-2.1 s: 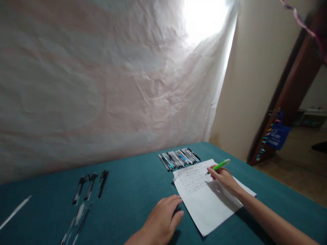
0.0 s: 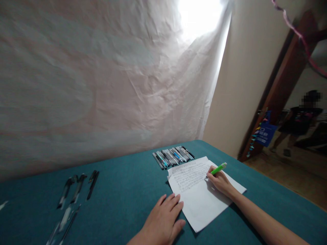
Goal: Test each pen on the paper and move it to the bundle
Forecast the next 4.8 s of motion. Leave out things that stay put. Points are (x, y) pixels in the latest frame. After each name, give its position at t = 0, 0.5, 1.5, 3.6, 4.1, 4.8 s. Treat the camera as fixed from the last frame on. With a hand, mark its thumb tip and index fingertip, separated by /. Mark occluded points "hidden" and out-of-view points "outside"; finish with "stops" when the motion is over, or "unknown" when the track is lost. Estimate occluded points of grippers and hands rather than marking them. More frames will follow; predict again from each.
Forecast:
green pen: (217, 169) (217, 170) (161, 195) (183, 153) (184, 157) (184, 157)
left hand: (186, 224)/(187, 204) (186, 225)/(187, 205) (173, 212)/(175, 199) (165, 207)/(165, 191) (107, 212)/(111, 206) (52, 234)/(54, 227)
right hand: (208, 174)/(210, 177) (209, 175)/(210, 177) (163, 182)/(163, 182) (183, 153)/(183, 152) (142, 203)/(138, 203) (68, 234)/(62, 235)

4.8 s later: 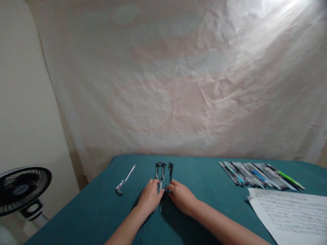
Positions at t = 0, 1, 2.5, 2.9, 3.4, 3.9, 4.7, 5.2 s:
clear pen barrel with clip: hidden (164, 220) (195, 203) (195, 196) (196, 196) (201, 201) (201, 204) (201, 204)
black ink refill: (163, 201) (193, 205) (211, 200) (207, 191) (203, 188) (211, 194) stops
frosted pen grip section: (160, 186) (179, 194) (210, 194) stops
small metal pen spring: hidden hidden hidden (230, 204) (222, 201) (228, 180) (226, 185) (225, 188)
left hand: (162, 189)/(161, 185) (175, 197)/(176, 197) (207, 204)/(209, 203) (204, 195)/(206, 194) (203, 195)/(203, 193) (208, 203)/(209, 200) stops
right hand: (171, 194)/(167, 193) (201, 198)/(199, 201) (228, 198)/(229, 202) (225, 191)/(220, 186) (229, 203)/(223, 205) (233, 182)/(228, 181) (231, 185)/(226, 186) (230, 186)/(226, 187)

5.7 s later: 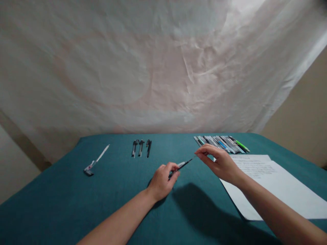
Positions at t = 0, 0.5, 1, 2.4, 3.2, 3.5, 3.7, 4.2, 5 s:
black ink refill: (183, 166) (183, 167) (177, 159) (178, 162) (180, 166) (179, 167) hidden hidden hidden
frosted pen grip section: (181, 164) (181, 164) (181, 164) (193, 149) (185, 160) (184, 161) (185, 165) (186, 160) (186, 159)
small metal pen spring: (195, 156) (191, 159) (181, 151) (185, 155) hidden hidden hidden hidden hidden
right hand: (199, 155)/(196, 156) (195, 159)/(192, 159) (193, 160)/(189, 156) (201, 146)/(199, 143) (191, 157)/(189, 152) (189, 157)/(188, 154) (188, 158)/(192, 159) (187, 163)/(182, 161) (189, 163)/(185, 156)

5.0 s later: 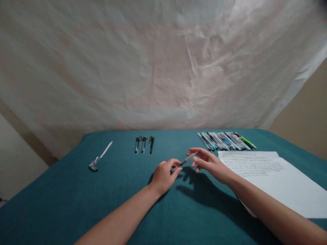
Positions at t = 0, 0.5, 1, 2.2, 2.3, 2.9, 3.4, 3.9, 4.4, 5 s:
frosted pen grip section: (191, 157) (191, 158) (191, 160) (191, 164) (191, 161) stops
right hand: (194, 160)/(189, 154) (195, 161)/(190, 153) (193, 163)/(188, 155) (190, 164)/(186, 164) (190, 166)/(185, 161) (191, 166)/(185, 161) (194, 162)/(188, 156) stops

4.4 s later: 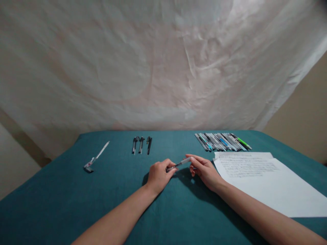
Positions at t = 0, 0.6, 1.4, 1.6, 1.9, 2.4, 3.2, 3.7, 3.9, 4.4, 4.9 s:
clear pen barrel with clip: (171, 168) (171, 167) (172, 168) (172, 168) (172, 169) (171, 168) (172, 168) (172, 169) (173, 168) (174, 163) (175, 163)

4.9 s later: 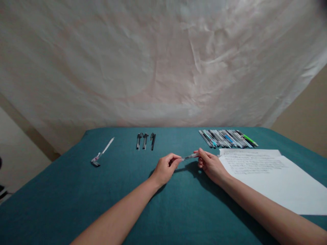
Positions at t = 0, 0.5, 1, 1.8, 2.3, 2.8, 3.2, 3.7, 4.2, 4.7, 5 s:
clear pen barrel with clip: (180, 160) (187, 161) (189, 162) (253, 142) (326, 172) (326, 166) (322, 166) (325, 166) (325, 167) (324, 166) outside
frosted pen grip section: (194, 156) (199, 153) (195, 157) (230, 139) (286, 165) (289, 168) (286, 168) (289, 168) stops
left hand: (181, 160)/(183, 161) (184, 160)/(189, 160) (187, 164)/(192, 159) unknown
right hand: (200, 150)/(193, 153) (193, 160)/(190, 154) (195, 160)/(190, 154) (229, 138)/(218, 141) (279, 163)/(278, 163) (283, 166)/(285, 171) (283, 165)/(284, 170) (284, 166)/(286, 171) stops

